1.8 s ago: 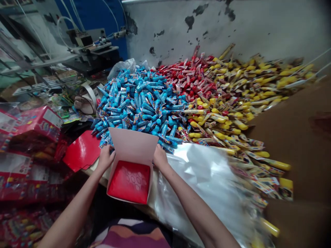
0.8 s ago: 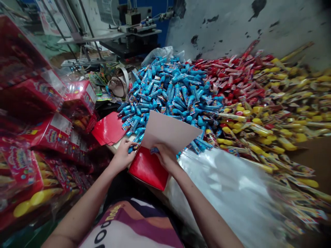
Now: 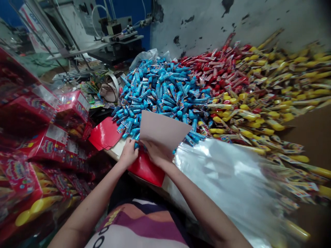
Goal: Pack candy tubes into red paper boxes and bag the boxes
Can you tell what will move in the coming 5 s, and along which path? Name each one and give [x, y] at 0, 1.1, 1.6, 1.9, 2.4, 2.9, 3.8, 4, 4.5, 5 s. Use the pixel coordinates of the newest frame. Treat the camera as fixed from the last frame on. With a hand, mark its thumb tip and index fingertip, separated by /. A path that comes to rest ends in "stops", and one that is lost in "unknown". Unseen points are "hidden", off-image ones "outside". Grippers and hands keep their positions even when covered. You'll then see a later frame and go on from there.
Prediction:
open red paper box: [154, 152] [162, 158] [159, 152] stops
blue candy tube: [137, 145] [145, 147] stops
blue candy tube: hidden hidden hidden [123, 126] [141, 148] [142, 150] [141, 152] [142, 150] [141, 150] [139, 151]
blue candy tube: hidden hidden hidden hidden [201, 168] [158, 153] [151, 154] [150, 153] [154, 153] [152, 154]
left hand: [137, 148]/[140, 144] [145, 148]/[145, 143] [135, 125]/[137, 118] [129, 130]/[125, 121] [144, 151]/[142, 145] [144, 152]/[143, 147] stops
right hand: [150, 150]/[141, 141] [176, 166]/[179, 154] [174, 137]/[174, 135] unknown

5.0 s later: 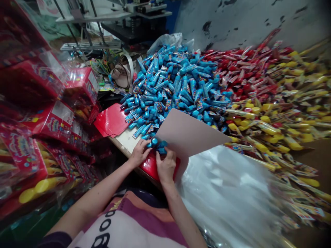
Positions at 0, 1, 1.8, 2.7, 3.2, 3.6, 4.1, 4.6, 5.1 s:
blue candy tube: hidden hidden [135, 161] [140, 149] [156, 155] [159, 152] stops
left hand: [151, 148]/[152, 142] [149, 132]/[148, 125] [144, 168]/[144, 160] [140, 146]/[140, 134] [152, 151]/[155, 142] [152, 154]/[159, 150] [155, 158]/[161, 153] [153, 156]/[160, 151] [149, 150]/[152, 138]
right hand: [159, 152]/[163, 147] [192, 173]/[194, 169] [142, 164]/[137, 154] [152, 154]/[157, 148] [157, 162]/[163, 151] [161, 168]/[163, 160] [161, 168]/[161, 161] [163, 165]/[162, 158] [190, 162]/[189, 156]

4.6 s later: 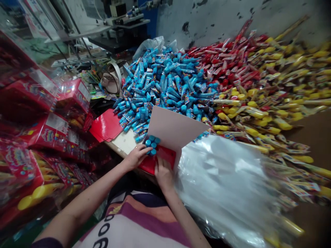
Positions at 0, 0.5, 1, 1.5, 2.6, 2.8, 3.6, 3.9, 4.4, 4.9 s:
blue candy tube: hidden hidden hidden hidden [140, 164] [150, 158] [144, 150] [144, 149] [144, 153] [144, 153]
blue candy tube: hidden hidden hidden [131, 130] [130, 168] [125, 162] [123, 166] [122, 172] [127, 165] [151, 164]
left hand: [147, 155]/[153, 148] [143, 149]/[144, 137] unknown
right hand: [158, 162]/[157, 156] [182, 155]/[180, 149] [191, 130]/[192, 125] unknown

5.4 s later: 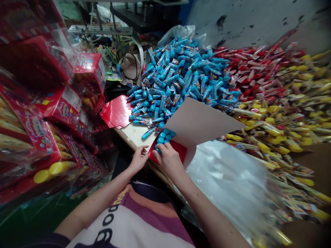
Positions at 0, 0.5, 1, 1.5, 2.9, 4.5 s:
blue candy tube: [148, 134] [148, 134] [144, 133] [173, 153] [156, 153] [162, 156]
left hand: [149, 154]/[149, 147] [146, 146]/[148, 141] [144, 139]/[144, 133] [165, 170]/[165, 155] [156, 153]/[161, 148] [155, 122]/[153, 116]
right hand: [155, 151]/[156, 151] [151, 155]/[151, 153] [167, 159]/[166, 151] [169, 163]/[165, 155] [164, 157]/[162, 152] [241, 140]/[251, 135]

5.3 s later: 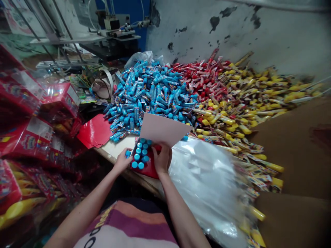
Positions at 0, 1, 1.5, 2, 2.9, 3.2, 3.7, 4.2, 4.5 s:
blue candy tube: [128, 154] [128, 154] [145, 155] [147, 144] hidden hidden hidden hidden hidden
red candy tube: hidden hidden hidden hidden hidden [216, 129] [166, 156] [164, 149] [160, 148]
red candy tube: hidden hidden hidden hidden hidden [131, 134] [127, 139] stops
left hand: [132, 156]/[132, 151] [132, 156]/[132, 151] [141, 147]/[145, 137] [145, 152]/[143, 138] unknown
right hand: [154, 147]/[157, 144] [152, 151]/[152, 143] [148, 156]/[148, 149] [171, 155]/[169, 149] [190, 126]/[192, 125] [214, 125]/[220, 122] [168, 157]/[170, 154] [162, 148]/[164, 146] [159, 148]/[161, 145]

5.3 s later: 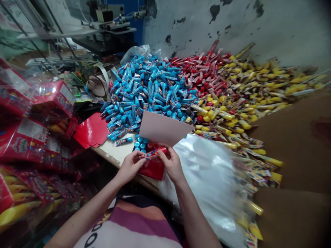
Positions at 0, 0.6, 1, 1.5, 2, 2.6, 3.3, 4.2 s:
red candy tube: hidden hidden hidden hidden [203, 126] [216, 113] [178, 157] [156, 154]
left hand: [146, 157]/[145, 156] [144, 160]/[147, 157] [143, 160]/[145, 155] [147, 157]/[152, 151] [147, 158]/[154, 152] [149, 157]/[154, 152] [171, 158]/[177, 149] [150, 158]/[148, 155]
right hand: [161, 150]/[160, 144] [149, 150]/[151, 147] [149, 154]/[148, 145] [174, 147]/[169, 140] [210, 122]/[209, 122] [211, 114]/[212, 112] [172, 157]/[171, 152] [158, 158]/[156, 156]

